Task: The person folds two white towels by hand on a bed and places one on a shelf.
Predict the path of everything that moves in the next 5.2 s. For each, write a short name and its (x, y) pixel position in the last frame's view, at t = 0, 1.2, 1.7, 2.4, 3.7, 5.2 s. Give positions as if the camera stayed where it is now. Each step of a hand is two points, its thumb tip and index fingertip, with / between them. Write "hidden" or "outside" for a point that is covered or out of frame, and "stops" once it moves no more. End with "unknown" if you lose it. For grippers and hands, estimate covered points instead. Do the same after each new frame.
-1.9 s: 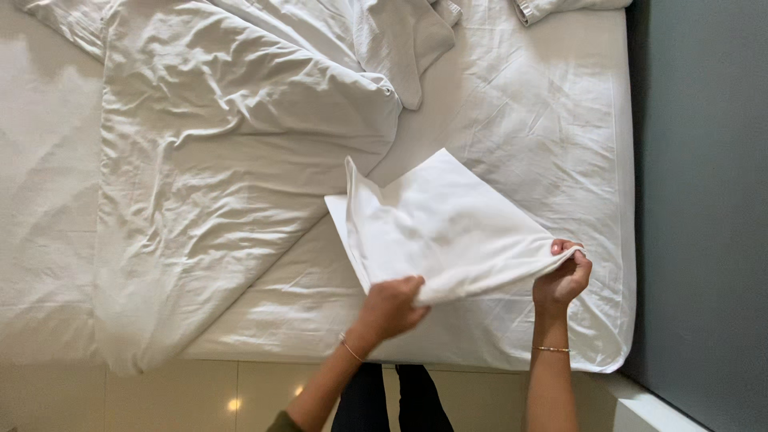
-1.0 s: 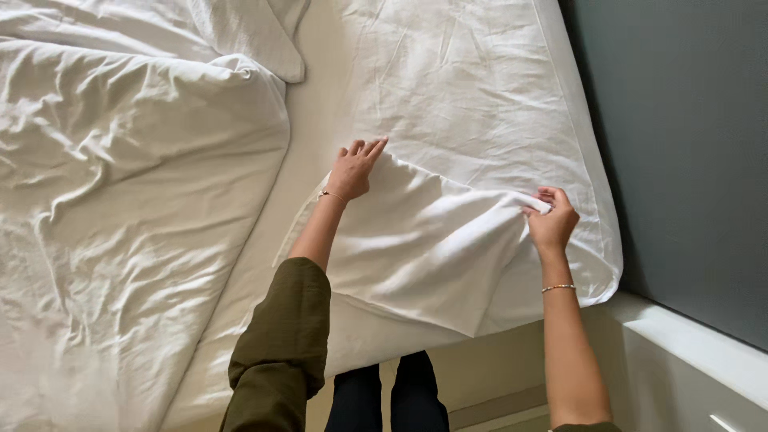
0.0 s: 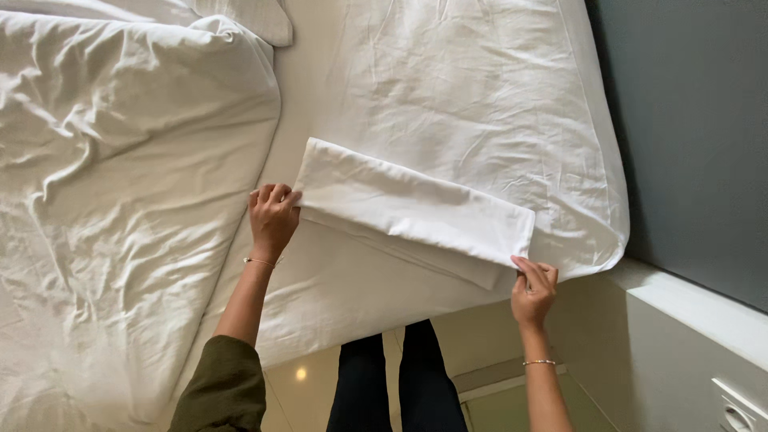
plain white towel: (410, 210) (409, 218) (408, 212) (375, 201) (336, 180) (307, 388)
left hand: (295, 202)/(297, 200) (360, 186)/(353, 158) (436, 258)/(451, 232) (404, 224)/(397, 202) (329, 211)/(331, 206) outside/(266, 405)
right hand: (520, 268)/(510, 260) (459, 230)/(486, 210) (482, 251)/(521, 246) (427, 219)/(435, 200) (348, 195)/(364, 166) (356, 374)/(343, 344)

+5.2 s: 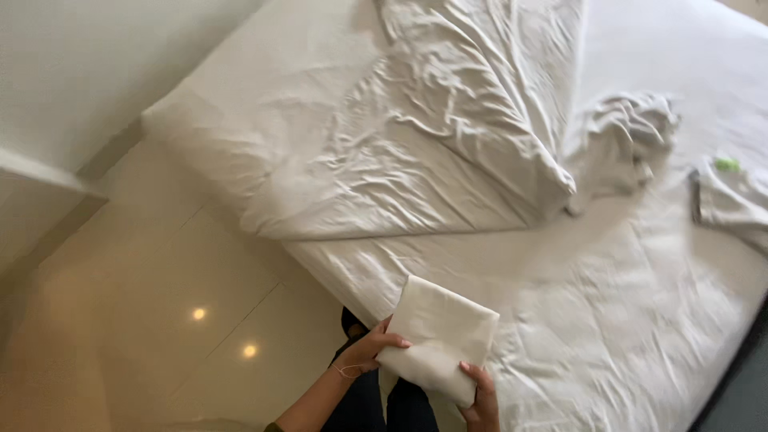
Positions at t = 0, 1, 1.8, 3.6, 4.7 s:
plain white towel: (439, 337) (134, 232) (35, 66) outside outside
left hand: (409, 343)/(418, 318) (85, 250)/(107, 220) outside/(10, 52) outside outside
right hand: (463, 364)/(457, 344) (156, 241)/(177, 223) (60, 79)/(76, 86) outside outside

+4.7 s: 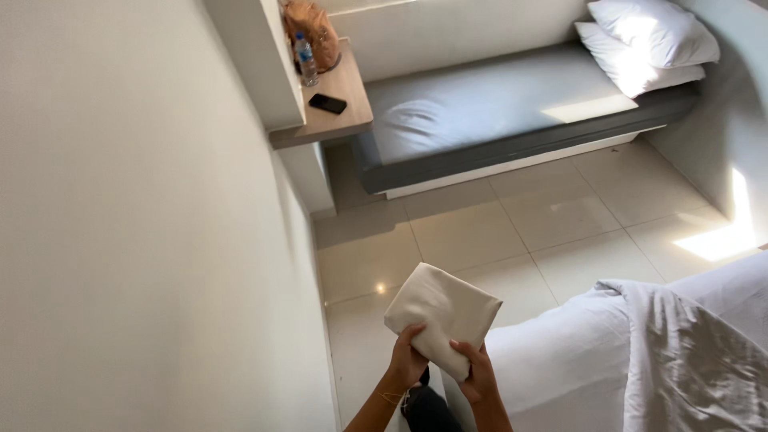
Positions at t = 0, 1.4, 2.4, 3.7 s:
plain white towel: (443, 314) (623, 64) outside outside
left hand: (424, 324)/(430, 313) (599, 34)/(619, 49) outside outside
right hand: (452, 342)/(459, 321) (632, 83)/(637, 86) outside outside

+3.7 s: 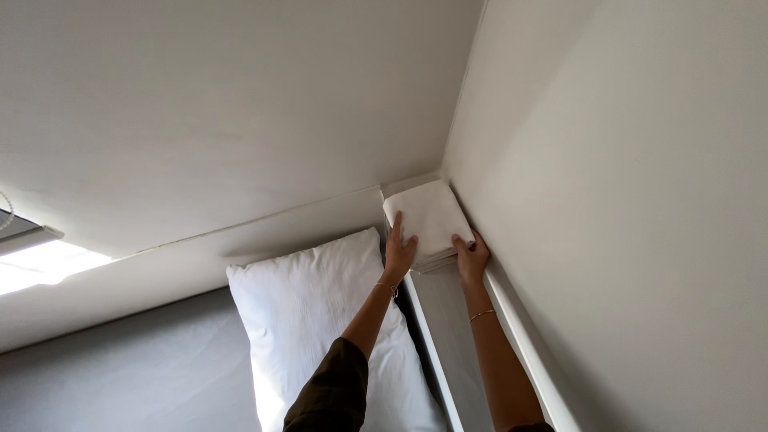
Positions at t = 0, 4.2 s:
left hand: (415, 239)/(399, 212) outside
right hand: (452, 234)/(464, 226) outside

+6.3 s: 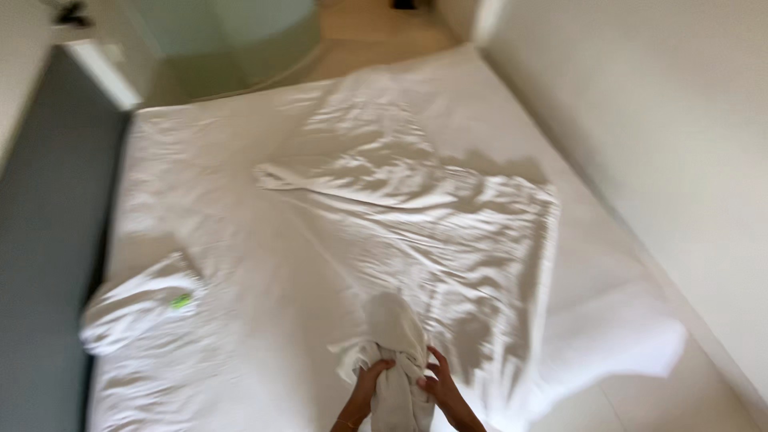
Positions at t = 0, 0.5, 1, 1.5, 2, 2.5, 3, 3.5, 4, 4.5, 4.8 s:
white towel with green label: (392, 366) (623, 396) outside outside outside (740, 107) (649, 43) outside outside outside outside
left hand: (393, 363)/(393, 351) (612, 388)/(592, 366) outside/(746, 317) outside outside (745, 93)/(716, 101) (651, 32)/(633, 40) outside outside outside outside
right hand: (419, 380)/(428, 348) (632, 410)/(639, 374) outside outside outside (747, 95)/(722, 101) (655, 29)/(637, 39) outside outside outside outside

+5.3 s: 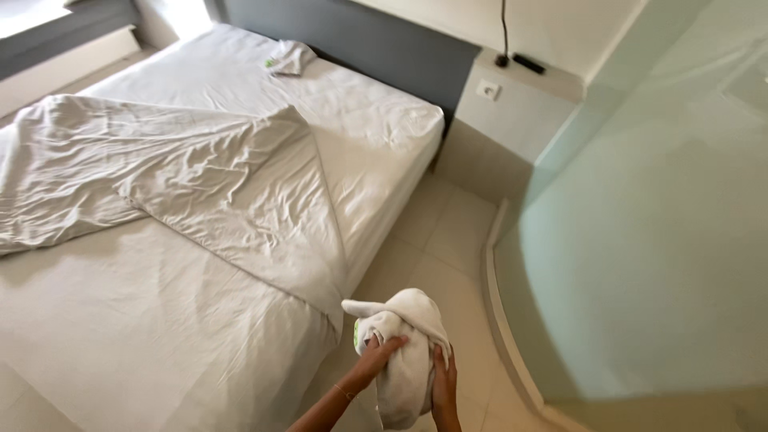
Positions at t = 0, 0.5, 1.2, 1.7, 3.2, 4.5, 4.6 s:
white towel with green label: (402, 348) (444, 250) (390, 113) (380, 105) (379, 108) (380, 83) (378, 79)
left hand: (406, 335)/(395, 325) (442, 237)/(427, 238) (405, 132)/(401, 138) (398, 83)/(391, 96) (367, 91)/(359, 88) (367, 77)/(365, 83) (370, 71)/(367, 75)
right hand: (438, 344)/(437, 335) (473, 233)/(465, 233) (420, 113)/(419, 109) (381, 93)/(377, 90) (359, 90)/(362, 94) (373, 46)/(373, 50) (376, 44)/(376, 48)

